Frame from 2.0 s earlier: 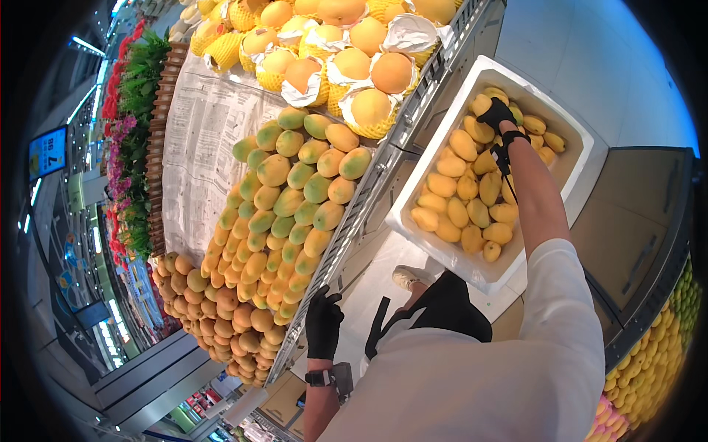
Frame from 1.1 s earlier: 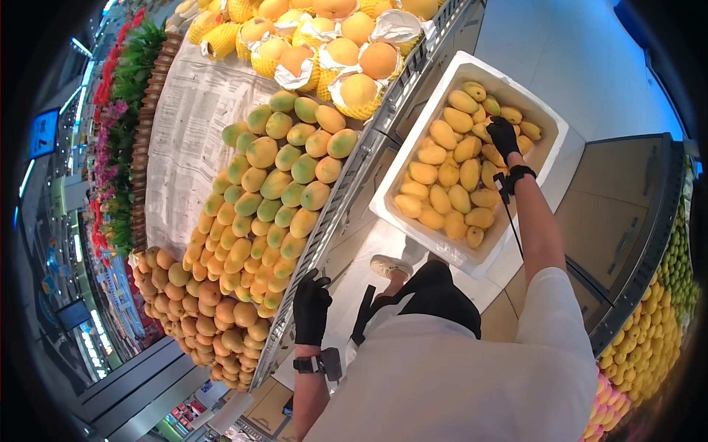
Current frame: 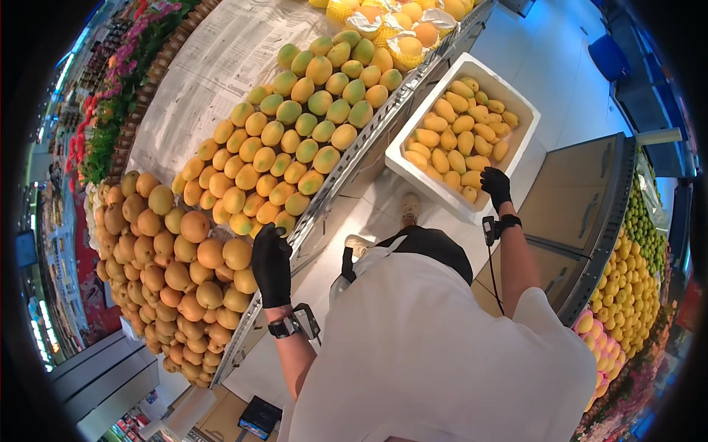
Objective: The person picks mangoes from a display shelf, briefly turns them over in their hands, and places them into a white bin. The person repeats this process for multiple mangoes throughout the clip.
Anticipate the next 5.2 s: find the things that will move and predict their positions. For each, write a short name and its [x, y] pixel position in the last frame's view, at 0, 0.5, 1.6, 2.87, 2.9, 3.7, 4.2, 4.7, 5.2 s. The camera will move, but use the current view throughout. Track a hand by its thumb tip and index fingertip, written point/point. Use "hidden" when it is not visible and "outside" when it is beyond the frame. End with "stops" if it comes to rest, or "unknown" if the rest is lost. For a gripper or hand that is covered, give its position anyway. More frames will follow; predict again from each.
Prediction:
green-yellow mango: [288, 55] [288, 55] [288, 55] [288, 55] [288, 55] [288, 62] [290, 63] [290, 59] [257, 66]
left hand: [281, 240]/[278, 227] [264, 262]/[261, 251] [238, 280]/[242, 270] [239, 250]/[238, 240] [243, 250]/[238, 239] [265, 240]/[252, 227] [263, 237]/[254, 225] [266, 239]/[254, 227] [267, 234]/[257, 222]
right hand: [485, 170]/[484, 165] [456, 191]/[456, 185] [431, 178]/[427, 172] [352, 32]/[349, 34] [347, 32]/[346, 35] [293, 61]/[279, 53] [291, 66]/[284, 54] [290, 53]/[284, 49] [267, 49]/[260, 58]

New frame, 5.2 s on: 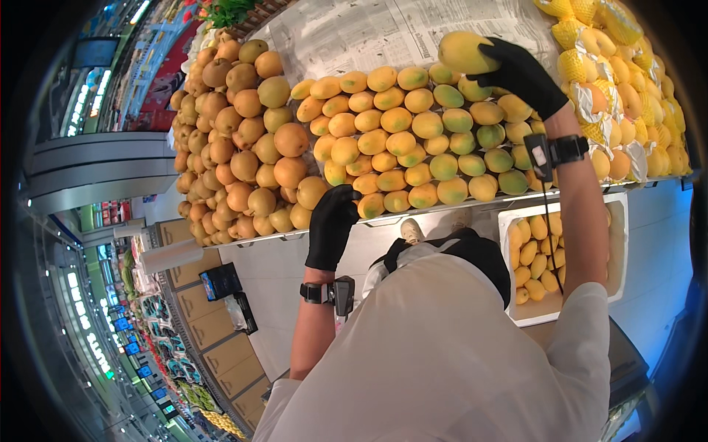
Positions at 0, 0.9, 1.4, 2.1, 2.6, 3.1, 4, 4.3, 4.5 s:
green-yellow mango: [467, 52] [375, 180] [340, 214] [346, 228] [437, 236] [521, 247] [568, 256] [582, 274] [579, 281]
left hand: [352, 206]/[352, 189] [364, 197]/[371, 175] [350, 234]/[332, 190] [356, 247]/[342, 201] [394, 244]/[390, 202] [416, 244]/[422, 222] [456, 268]/[467, 247] [467, 266]/[475, 248] [463, 265]/[473, 247]
right hand: [490, 44]/[474, 43] [382, 196]/[386, 163] [353, 243]/[355, 187] [354, 239]/[340, 200] [432, 251]/[438, 209] [512, 265]/[510, 222] [555, 256]/[579, 250] [576, 271]/[583, 264] [580, 278]/[583, 270]

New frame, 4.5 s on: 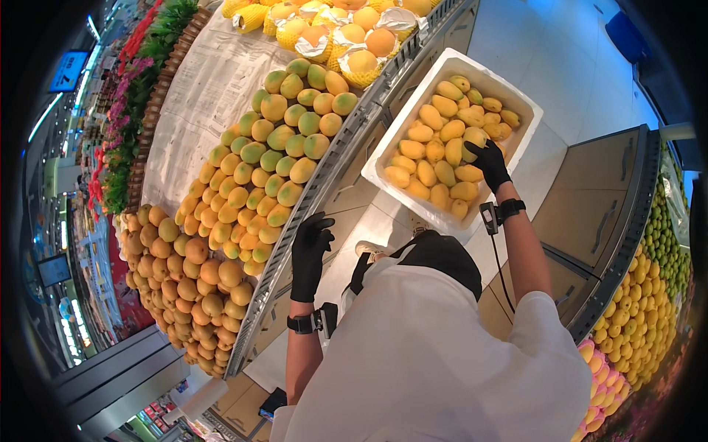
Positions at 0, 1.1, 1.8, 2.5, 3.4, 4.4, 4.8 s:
green-yellow mango: [473, 144] [477, 112] [465, 100] [465, 100] [465, 100] [465, 100] hidden
left hand: [327, 231]/[323, 213] [324, 246]/[322, 238] [328, 241]/[327, 233] [318, 248]/[324, 246] [248, 289]/[253, 283] [231, 301]/[235, 296] [231, 305]/[233, 299]
right hand: [469, 140]/[470, 134] [475, 114]/[482, 106] [485, 112]/[488, 100] [450, 153]/[452, 147] [402, 171]/[401, 170] [377, 190]/[377, 187] [380, 179]/[373, 172]

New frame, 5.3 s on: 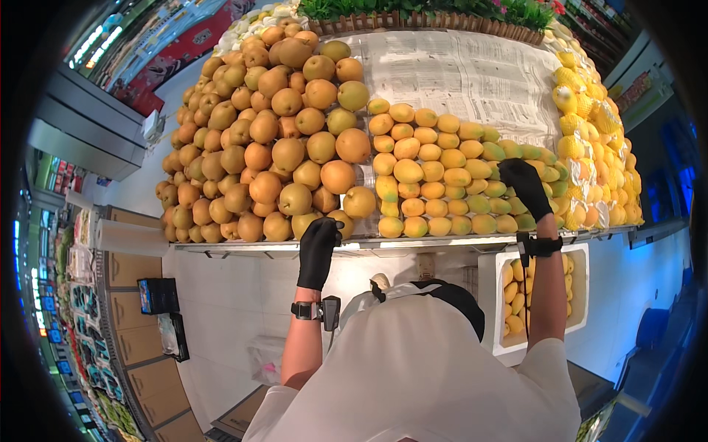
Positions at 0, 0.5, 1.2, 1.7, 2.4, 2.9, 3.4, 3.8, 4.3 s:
slender yellow mango: [378, 106] [378, 106] [370, 98] [382, 91] [423, 133] [398, 194] [377, 208] [380, 215] [440, 231]
left hand: [327, 220]/[334, 220] [327, 240]/[332, 240] [323, 281]/[325, 277] [329, 261]/[332, 257] [344, 206]/[347, 199] [391, 210]/[378, 174] [382, 217]/[375, 195] [364, 210]/[390, 217] [425, 232]/[441, 230]
right hand: [503, 167]/[501, 166] [402, 107]/[399, 94] [365, 104]/[364, 95] [379, 87]/[381, 82] [433, 134]/[422, 126] [412, 189]/[405, 178] [409, 216]/[403, 201] [418, 223]/[417, 212] [426, 252]/[447, 216]

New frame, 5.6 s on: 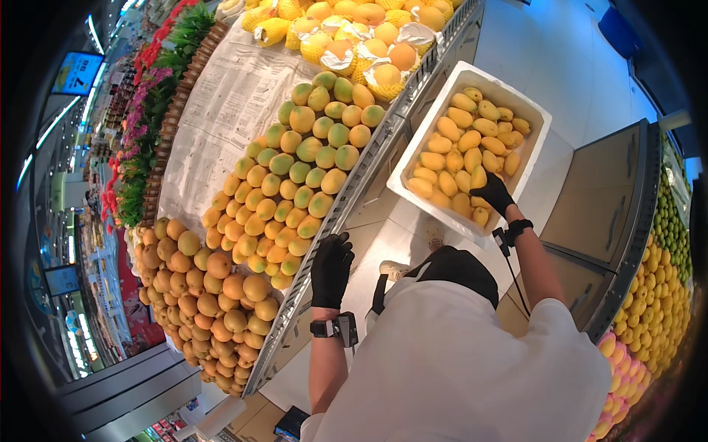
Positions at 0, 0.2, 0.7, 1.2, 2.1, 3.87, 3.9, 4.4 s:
slender yellow mango: [478, 179] [494, 173] [515, 141] [515, 129] [510, 130] hidden hidden hidden
left hand: [328, 241]/[336, 237] [333, 240]/[339, 237] [326, 247]/[332, 250] [327, 256]/[332, 252] [346, 255]/[354, 248] [294, 280]/[300, 273] [292, 283]/[298, 276] [271, 307]/[274, 309]
right hand: [469, 190]/[474, 176] [485, 184]/[492, 171] [517, 145]/[520, 132] [518, 130]/[518, 127] [513, 137]/[513, 128] [448, 194]/[448, 192] [445, 194]/[446, 194] [413, 207]/[412, 200]

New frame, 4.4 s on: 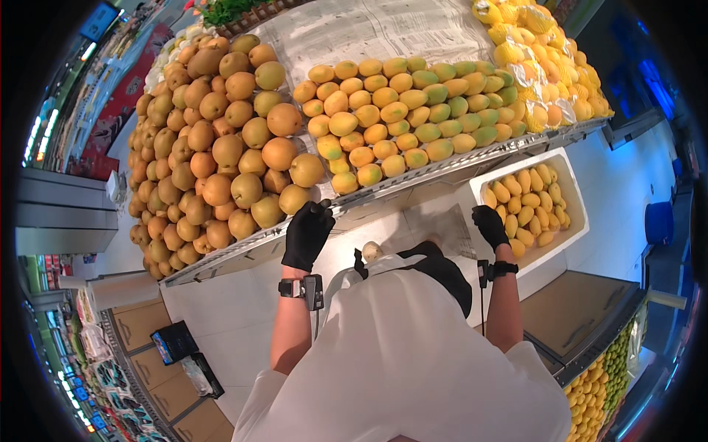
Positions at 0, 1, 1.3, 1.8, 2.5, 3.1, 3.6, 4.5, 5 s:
plump yellow mango: [321, 74] [321, 74] [321, 74] [321, 74] [317, 72] [318, 57] [327, 129] [311, 168] [290, 178]
left hand: [310, 204]/[313, 209] [267, 231]/[269, 227] [266, 229]/[268, 225] [264, 237]/[266, 233] [270, 240]/[272, 238] [266, 228]/[269, 214] [301, 181]/[290, 166] [323, 178]/[308, 157] [284, 180]/[308, 175]
right hand: [473, 213]/[473, 208] [437, 146]/[439, 142] [399, 102]/[400, 98] [330, 74]/[323, 61] [319, 77]/[312, 67] [327, 52]/[323, 51] [341, 128]/[335, 113] [351, 151]/[340, 143] [346, 167]/[343, 163]

